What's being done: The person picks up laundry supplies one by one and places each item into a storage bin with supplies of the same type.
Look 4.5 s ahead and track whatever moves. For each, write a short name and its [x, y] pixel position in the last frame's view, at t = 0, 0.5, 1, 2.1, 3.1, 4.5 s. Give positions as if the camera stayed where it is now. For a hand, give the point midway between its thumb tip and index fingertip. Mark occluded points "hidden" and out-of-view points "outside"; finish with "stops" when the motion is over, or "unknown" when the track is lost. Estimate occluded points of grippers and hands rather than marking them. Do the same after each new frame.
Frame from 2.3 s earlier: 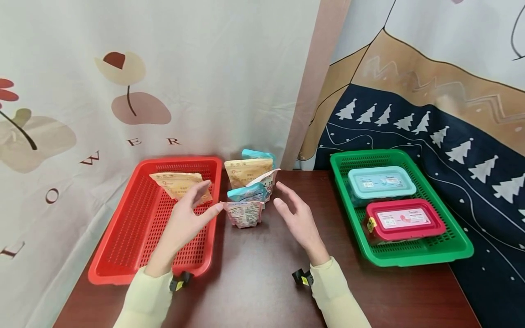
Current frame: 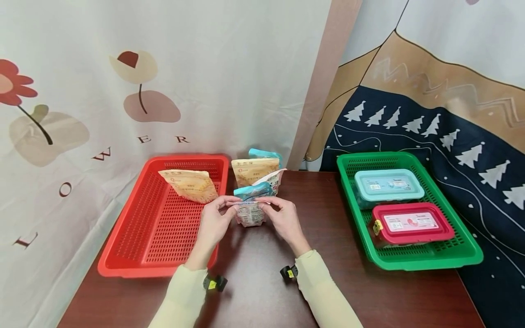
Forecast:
pink detergent pouch: [250, 212] [252, 217] [252, 218] [248, 216] [216, 208] [186, 201]
left hand: [232, 204] [232, 205] [232, 205] [227, 202] [186, 191] [156, 190]
right hand: [250, 203] [251, 203] [252, 203] [249, 202] [216, 194] [180, 186]

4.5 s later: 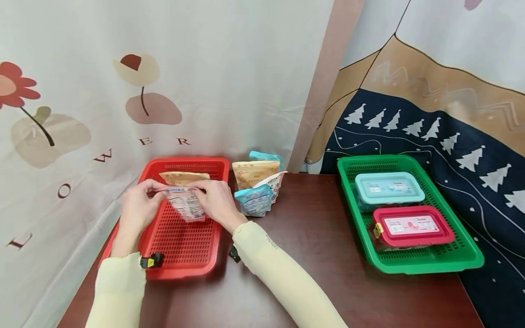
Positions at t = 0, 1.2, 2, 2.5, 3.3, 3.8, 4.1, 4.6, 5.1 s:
left hand: [157, 192] [167, 189] [161, 184] [180, 185] [223, 191] [236, 193] stops
right hand: [180, 188] [188, 188] [210, 186] [235, 194] [275, 192] [286, 189] [283, 187] [271, 184] [259, 186]

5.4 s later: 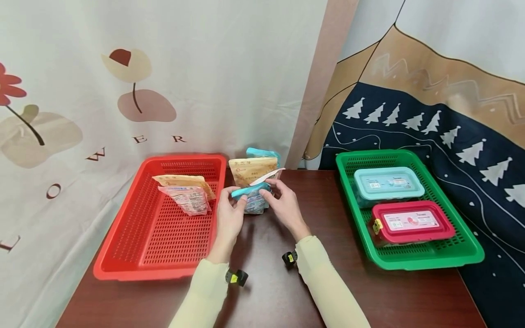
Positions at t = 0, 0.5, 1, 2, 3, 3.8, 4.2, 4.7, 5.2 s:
blue detergent pouch: [254, 198] [255, 201] [257, 209] [259, 215] [242, 211] [208, 199] [184, 199] [178, 206] [181, 211]
left hand: [235, 193] [236, 197] [238, 200] [240, 202] [219, 197] [180, 179] [156, 179] [151, 192] [156, 199]
right hand: [255, 186] [256, 191] [259, 195] [263, 202] [247, 199] [213, 183] [186, 185] [181, 195] [183, 199]

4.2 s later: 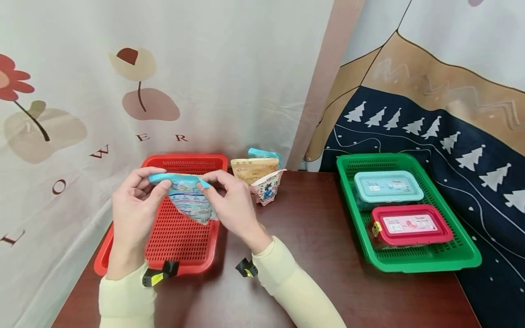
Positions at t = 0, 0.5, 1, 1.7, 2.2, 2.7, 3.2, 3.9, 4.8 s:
blue detergent pouch: [189, 197] [182, 204] [184, 209] stops
left hand: [160, 177] [154, 190] [159, 197] [157, 201] [160, 201] [153, 196] [164, 190] [195, 191] [241, 189]
right hand: [189, 184] [184, 193] [186, 197] [187, 200] [189, 201] [197, 205] [221, 205] [279, 193] [292, 176]

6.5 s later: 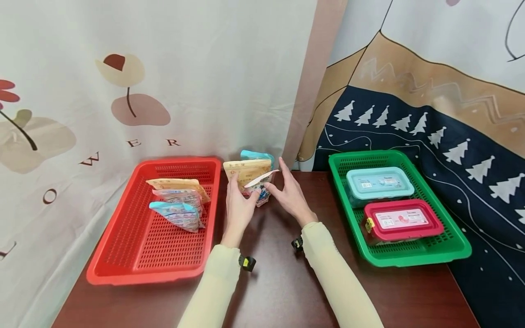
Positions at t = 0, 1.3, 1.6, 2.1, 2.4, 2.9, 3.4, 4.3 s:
white floral-print pouch: [261, 189] [264, 197] [264, 199] [263, 202] [261, 203] [254, 205] [237, 210] [192, 218]
left hand: [240, 180] [249, 185] [249, 185] [247, 187] [245, 187] [237, 188] [218, 190] [165, 194]
right hand: [265, 170] [267, 181] [268, 182] [268, 185] [267, 186] [260, 188] [242, 194] [194, 201]

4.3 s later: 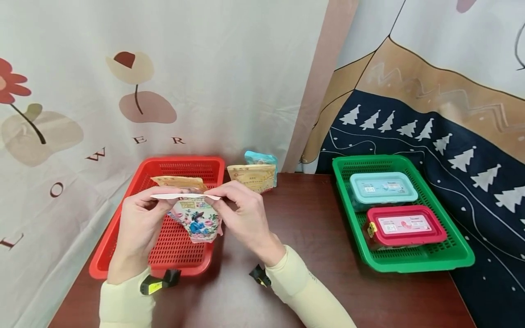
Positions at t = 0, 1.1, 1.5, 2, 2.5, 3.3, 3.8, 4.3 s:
white floral-print pouch: [196, 217] [185, 227] [183, 230] [182, 233] [182, 236] [171, 234] stops
left hand: [170, 192] [162, 209] [162, 214] [162, 222] [166, 218] [182, 200] [209, 194] [239, 192]
right hand: [198, 200] [182, 212] [181, 215] [182, 220] [185, 224] [227, 209] [258, 198] [278, 186]

